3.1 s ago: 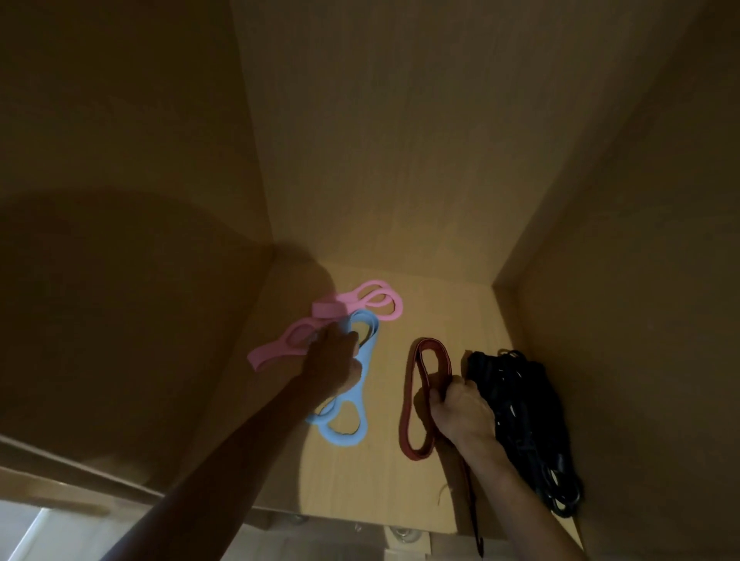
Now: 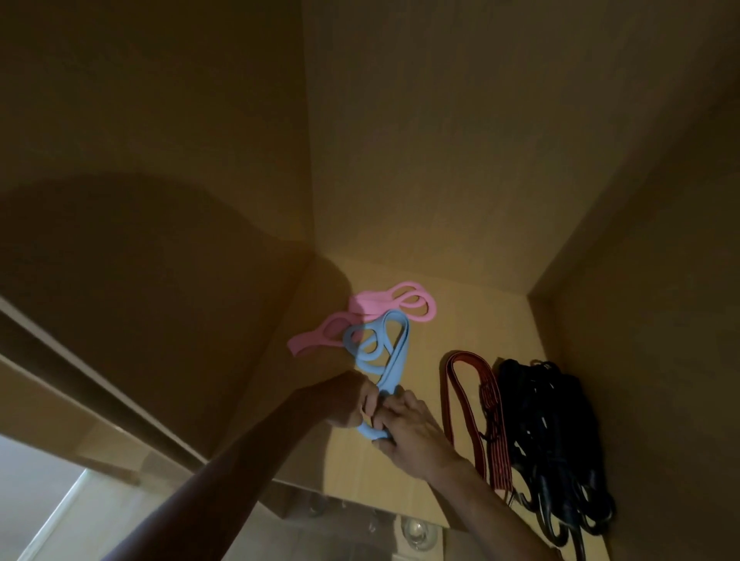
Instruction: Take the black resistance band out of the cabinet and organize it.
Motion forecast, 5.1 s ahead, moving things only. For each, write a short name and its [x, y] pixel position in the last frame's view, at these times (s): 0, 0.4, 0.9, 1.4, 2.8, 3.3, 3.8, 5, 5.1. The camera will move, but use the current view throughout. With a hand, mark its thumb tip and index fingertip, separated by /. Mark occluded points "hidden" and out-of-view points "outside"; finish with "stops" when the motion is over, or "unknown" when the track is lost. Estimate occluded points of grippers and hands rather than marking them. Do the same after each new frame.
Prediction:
light blue figure-eight resistance band: [385, 364] [384, 350] [432, 286] [437, 301] [424, 377] [409, 408] [406, 424] [407, 397] [407, 397]
left hand: [344, 407]/[364, 408] [360, 366]/[376, 339] [445, 315]/[441, 296] [435, 313]/[432, 308] [410, 315]/[426, 301] [368, 326]/[380, 325] [360, 313]/[360, 315] [335, 304]/[316, 296] [328, 293]/[318, 274]
right hand: [374, 438]/[368, 416] [391, 373]/[387, 360] [468, 190]/[454, 193] [509, 236]/[512, 197] [386, 358]/[388, 348] [412, 365]/[419, 368] [402, 384]/[429, 371] [393, 320]/[389, 306] [397, 313]/[391, 304]

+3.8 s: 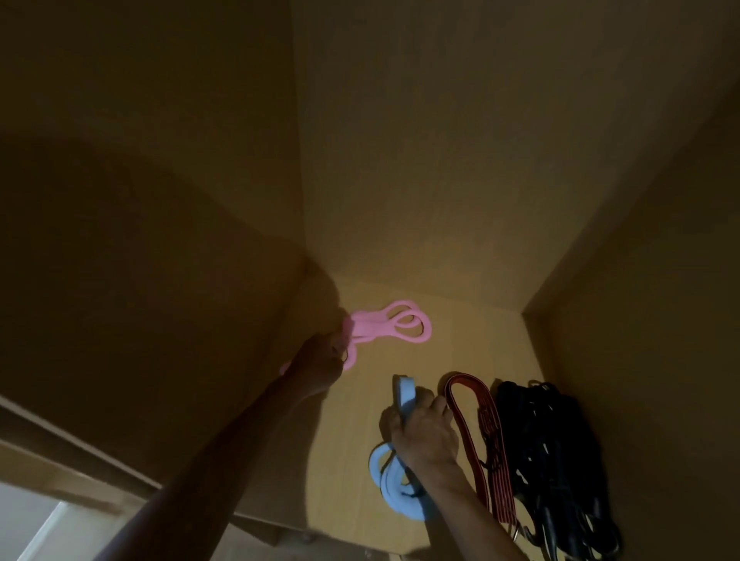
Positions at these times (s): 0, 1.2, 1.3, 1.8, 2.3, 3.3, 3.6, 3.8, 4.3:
light blue figure-eight resistance band: [400, 451] [400, 425] stops
pink figure-eight resistance band: [368, 327] [353, 321] [352, 321] [377, 300] [384, 270] [379, 270] [385, 264] [386, 252] [371, 264]
left hand: [352, 333]/[352, 334] [327, 323]/[308, 315] [320, 313]/[310, 294] [389, 284]/[375, 294] [389, 247]/[389, 243] [381, 219]/[393, 211] [394, 217]/[392, 208] [390, 217]/[393, 203] [382, 206]/[381, 195]
right hand: [395, 404]/[422, 389] [385, 338]/[380, 323] [388, 331]/[382, 322] [386, 283]/[376, 283] [418, 233]/[404, 254] [437, 195]/[439, 173] [432, 196]/[432, 173] [423, 194]/[429, 165] [378, 278]/[382, 274]

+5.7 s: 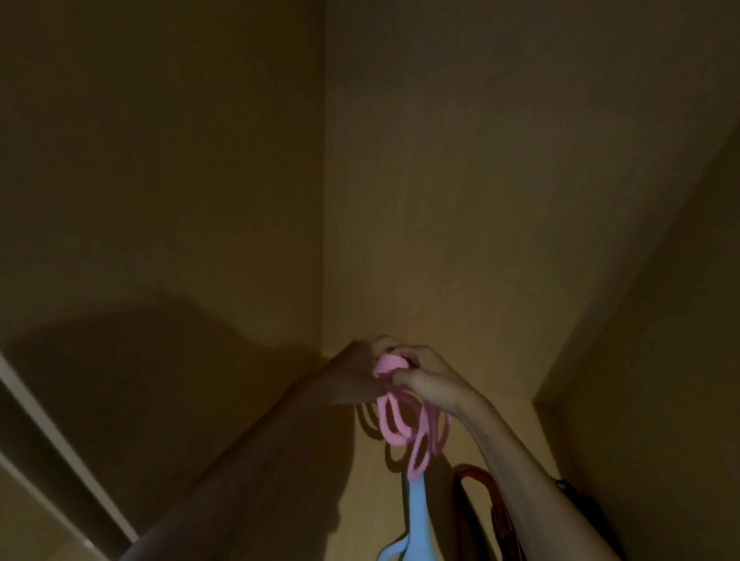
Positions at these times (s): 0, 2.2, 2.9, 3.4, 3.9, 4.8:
pink figure-eight resistance band: [405, 411] [316, 521] [328, 506] stops
red striped elastic cord with hooks: [486, 511] [486, 511] outside outside [468, 558] [458, 552]
bundle of black hooked resistance bands: [587, 515] [587, 515] outside outside outside outside
left hand: [397, 385]/[402, 354] [312, 445]/[308, 440] [479, 490]/[488, 477] [502, 522]/[493, 516] [474, 525]/[479, 523] [488, 529]/[494, 522]
right hand: [385, 377]/[375, 372] [326, 484]/[344, 477] [550, 518]/[599, 514] [505, 529]/[586, 518] [528, 548]/[589, 516] outside/[603, 550]

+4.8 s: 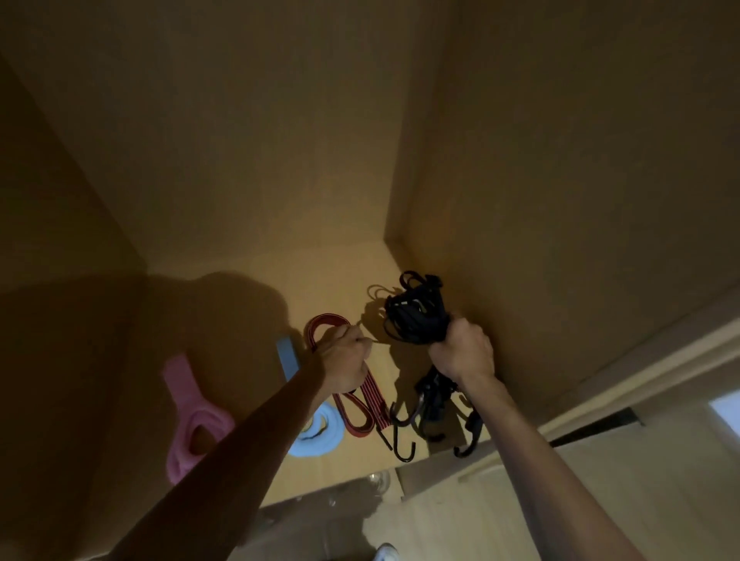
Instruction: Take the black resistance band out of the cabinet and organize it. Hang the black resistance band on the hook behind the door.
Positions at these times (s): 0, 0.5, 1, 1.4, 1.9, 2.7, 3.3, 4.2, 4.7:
red striped elastic cord with hooks: [353, 384] [349, 366] [349, 366] [349, 366] hidden hidden hidden hidden hidden
bundle of black hooked resistance bands: [434, 353] [485, 446] outside outside outside outside outside outside outside
left hand: [360, 358]/[365, 351] [428, 386]/[434, 378] outside outside outside outside outside outside outside
right hand: [441, 341]/[441, 332] [492, 438]/[497, 407] outside outside outside outside outside outside outside

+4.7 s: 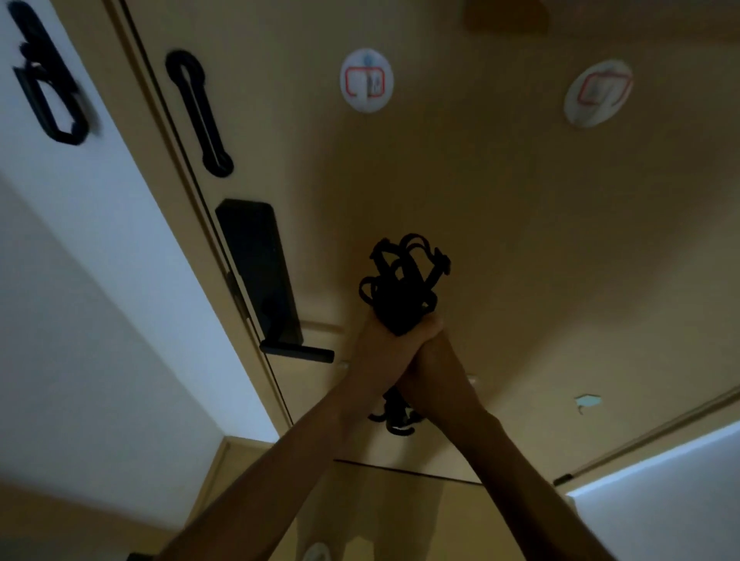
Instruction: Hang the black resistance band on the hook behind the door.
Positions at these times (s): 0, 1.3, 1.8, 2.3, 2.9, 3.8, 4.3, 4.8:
bundle of black hooked resistance bands: [400, 318] [279, 233] [287, 202] [293, 192] [288, 183] [286, 93] outside hidden
single black hooked resistance band: hidden [384, 232] [376, 204] [360, 198] [385, 180] [419, 85] outside hidden
left hand: [441, 310]/[419, 294] [316, 203]/[302, 206] [331, 166]/[328, 142] [342, 165]/[337, 132] [329, 156]/[330, 162] [354, 75]/[356, 58] outside unknown
right hand: [368, 353]/[403, 303] [380, 175]/[382, 178] [369, 196]/[356, 165] [353, 158]/[323, 139] [384, 158]/[358, 160] [383, 48]/[389, 30] outside unknown

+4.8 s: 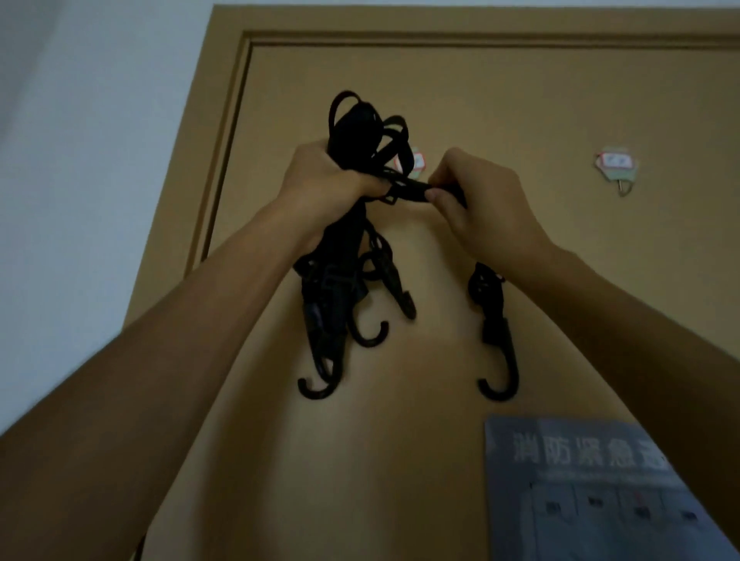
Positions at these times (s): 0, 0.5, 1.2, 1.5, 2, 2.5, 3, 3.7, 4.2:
bundle of black hooked resistance bands: [341, 237] [345, 242] [319, 326] [314, 316] [334, 249] [347, 241] [337, 272] [311, 463] outside
single black hooked resistance band: [480, 266] [476, 265] [421, 270] [413, 269] [419, 267] [424, 268] [407, 278] stops
left hand: [392, 185]/[379, 160] [403, 202]/[377, 187] [367, 259]/[365, 259] [361, 231]/[351, 229] [386, 182]/[364, 168] [396, 187]/[382, 160] [377, 207]/[373, 205] [368, 349]/[359, 354] outside
right hand: [430, 186]/[434, 186] [420, 188]/[427, 187] [434, 236]/[428, 192] [419, 222]/[423, 175] [436, 185]/[424, 174] [428, 180]/[427, 190] [431, 188]/[429, 176] [438, 342]/[430, 342] outside

